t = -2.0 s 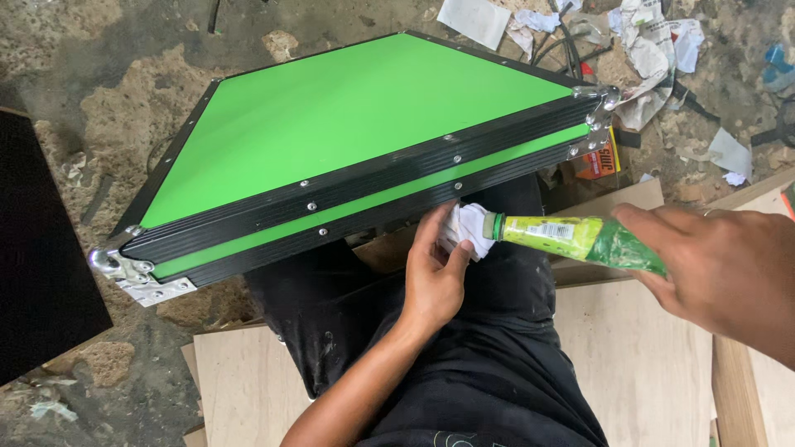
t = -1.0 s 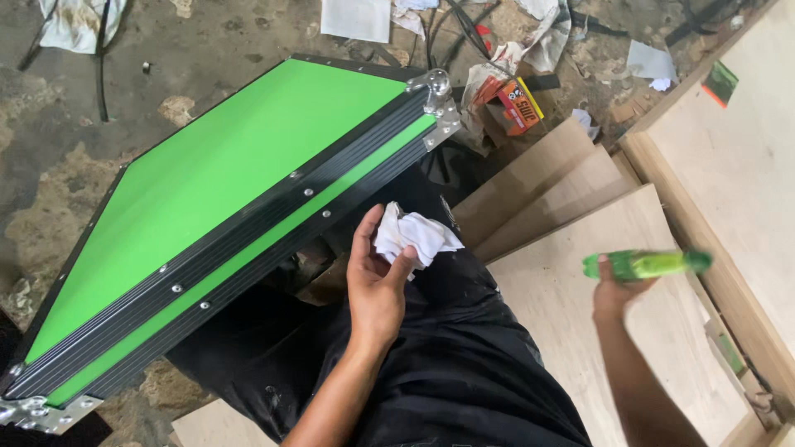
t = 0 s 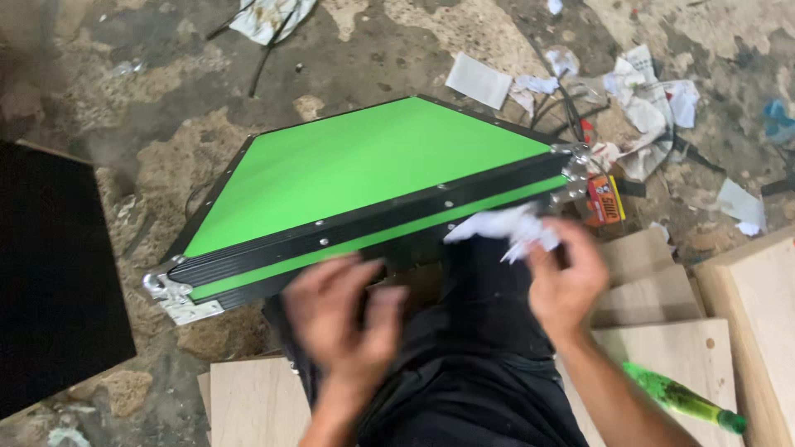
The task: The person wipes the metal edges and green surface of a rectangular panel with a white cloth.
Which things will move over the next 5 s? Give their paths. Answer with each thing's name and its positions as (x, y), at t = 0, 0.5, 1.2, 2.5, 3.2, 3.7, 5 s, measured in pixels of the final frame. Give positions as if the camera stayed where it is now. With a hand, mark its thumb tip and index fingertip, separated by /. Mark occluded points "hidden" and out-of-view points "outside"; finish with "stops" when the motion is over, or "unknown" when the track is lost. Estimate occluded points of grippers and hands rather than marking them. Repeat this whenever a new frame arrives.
green and black case panel with metal corners: (370, 192) (371, 192) (345, 114) (336, 59) (327, 56) (321, 37) (313, 24)
white wiping cloth: (509, 230) (484, 193) (386, 65) (186, 30) outside outside outside
left hand: (391, 283)/(375, 266) (101, 288)/(173, 263) (8, 166)/(86, 120) outside/(51, 55) outside/(44, 29) outside outside
right hand: (534, 239)/(543, 225) (493, 198)/(487, 199) (407, 82)/(374, 69) (152, 54)/(148, 56) outside outside outside

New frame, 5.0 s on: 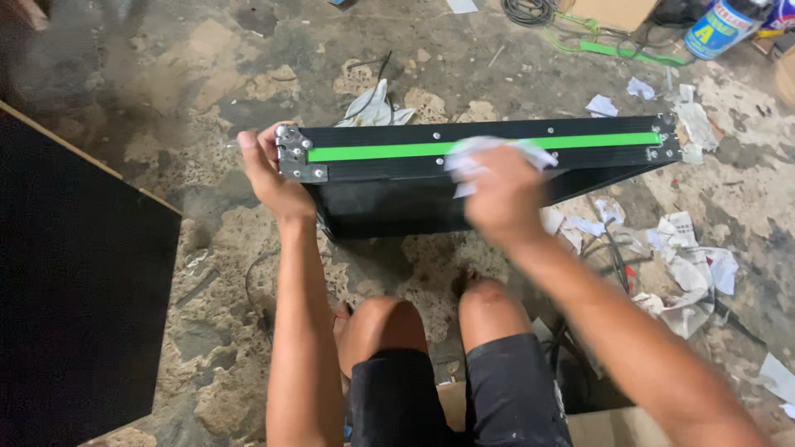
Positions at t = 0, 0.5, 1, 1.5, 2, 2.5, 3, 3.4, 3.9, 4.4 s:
green and black case panel with metal corners: (447, 169) (473, 164) (461, 155) (476, 162) (516, 162) (472, 170) (488, 164) (461, 170) (469, 157) (485, 158)
white wiping cloth: (484, 155) (430, 143) (622, 120) (562, 142) (447, 134) (518, 138) (453, 127) (621, 133) (367, 124) (445, 122)
right hand: (466, 167)/(463, 166) (393, 156)/(398, 161) (620, 124)/(628, 118) (571, 161)/(562, 143) (449, 153)/(446, 157) (530, 158)/(519, 163) (420, 155)/(413, 159) (615, 155)/(622, 130) (346, 142)/(337, 132) (413, 125)/(409, 121)

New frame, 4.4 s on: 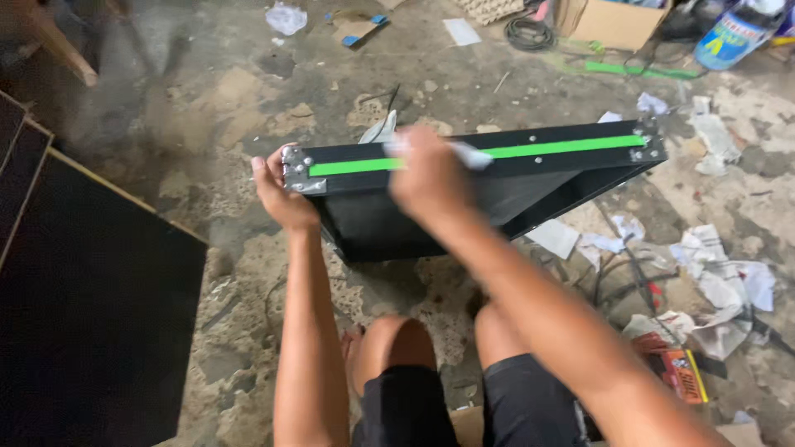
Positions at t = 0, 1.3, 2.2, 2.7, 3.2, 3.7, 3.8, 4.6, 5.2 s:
green and black case panel with metal corners: (478, 180) (475, 199) (433, 179) (577, 195) (526, 260) (494, 271) (508, 270) (492, 267) (483, 263)
white wiping cloth: (435, 150) (655, 153) (564, 221) (741, 208) (621, 258) (526, 264) (539, 249) (399, 266) (465, 261)
left hand: (256, 160)/(293, 144) (261, 176)/(293, 162) (568, 184)/(572, 133) (428, 212)/(411, 144) (368, 249)/(357, 223) (345, 289)/(321, 243) (341, 260)/(331, 239) (353, 230)/(344, 232) (343, 224)/(342, 229)
right hand: (405, 155)/(402, 151) (655, 160)/(665, 156) (539, 221)/(573, 207) (643, 198)/(649, 148) (554, 249)/(537, 243) (500, 253)/(507, 255) (508, 242)/(526, 243) (415, 269)/(402, 266) (479, 261)/(471, 260)

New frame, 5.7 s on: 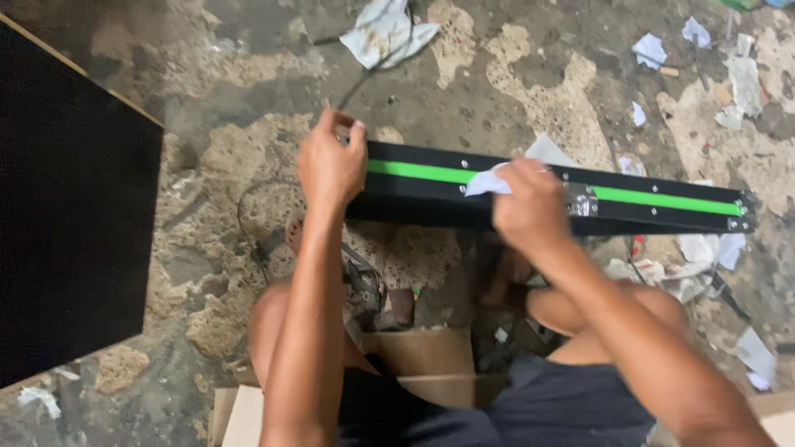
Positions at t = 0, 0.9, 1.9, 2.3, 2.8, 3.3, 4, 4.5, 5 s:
green and black case panel with metal corners: (528, 199) (529, 199) (538, 199) (536, 194) (537, 196) (545, 197) (533, 195) stops
white wiping cloth: (489, 183) (434, 183) (446, 178) (414, 153) (438, 160) (463, 161) (589, 175) (675, 193) (657, 184)
left hand: (362, 125)/(355, 126) (357, 133)/(358, 132) (355, 129)/(357, 131) (354, 129)/(352, 135) (350, 132)/(349, 135) (350, 128)/(350, 137) (346, 122)/(340, 128) (336, 128)/(337, 141) (337, 131)/(331, 151)
right hand: (509, 186)/(496, 185) (457, 187)/(441, 184) (461, 178)/(453, 179) (429, 152)/(419, 153) (460, 171)/(442, 168) (480, 173)/(466, 167) (605, 177)/(594, 169) (693, 211)/(689, 188) (670, 197)/(661, 179)

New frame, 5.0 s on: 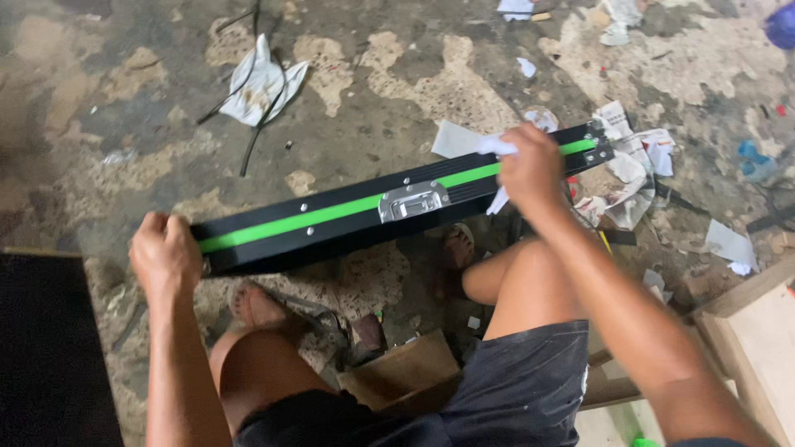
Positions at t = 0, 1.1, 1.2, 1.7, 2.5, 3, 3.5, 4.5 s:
green and black case panel with metal corners: (400, 205) (397, 208) (399, 208) (398, 211) (397, 210) (382, 210) (375, 207) (421, 157)
white wiping cloth: (498, 150) (524, 157) (478, 177) (499, 176) (512, 187) (490, 169) (507, 160) (537, 174)
left hand: (172, 223)/(179, 242) (170, 230)/(182, 241) (173, 225)/(181, 242) (173, 224)/(180, 241) (171, 229)/(177, 251) (168, 227)/(179, 229) (170, 228)/(178, 235) (447, 107)/(456, 31)
right hand: (513, 157)/(500, 145) (541, 163)/(526, 163) (499, 187)/(480, 178) (528, 175)/(503, 165) (539, 197)/(524, 173) (513, 181)/(504, 165) (524, 171)/(513, 161) (520, 178)/(553, 146)

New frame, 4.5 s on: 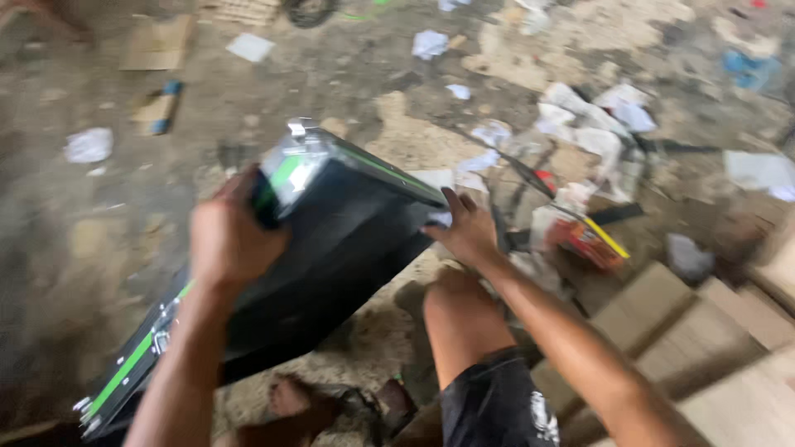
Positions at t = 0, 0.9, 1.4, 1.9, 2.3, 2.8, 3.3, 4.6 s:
green and black case panel with metal corners: (298, 261) (228, 329) (244, 313) (236, 318) (229, 322) (215, 341) (202, 355) (195, 369)
white wiping cloth: (440, 219) (299, 254) (102, 371) (90, 376) (182, 295) (175, 311) (186, 317) (199, 338)
left hand: (282, 225)/(262, 169) outside/(52, 393) (82, 419)/(80, 376) (69, 426)/(77, 385) (70, 423)/(77, 380) (65, 427)/(72, 387) (58, 432)/(65, 392) (49, 445)/(60, 396)
right hand: (425, 228)/(444, 188) (294, 255)/(284, 244) (136, 377)/(122, 374) (112, 388)/(109, 383) (203, 313)/(203, 310) (190, 325)/(203, 328) (200, 327)/(207, 322) (203, 355)/(223, 352)

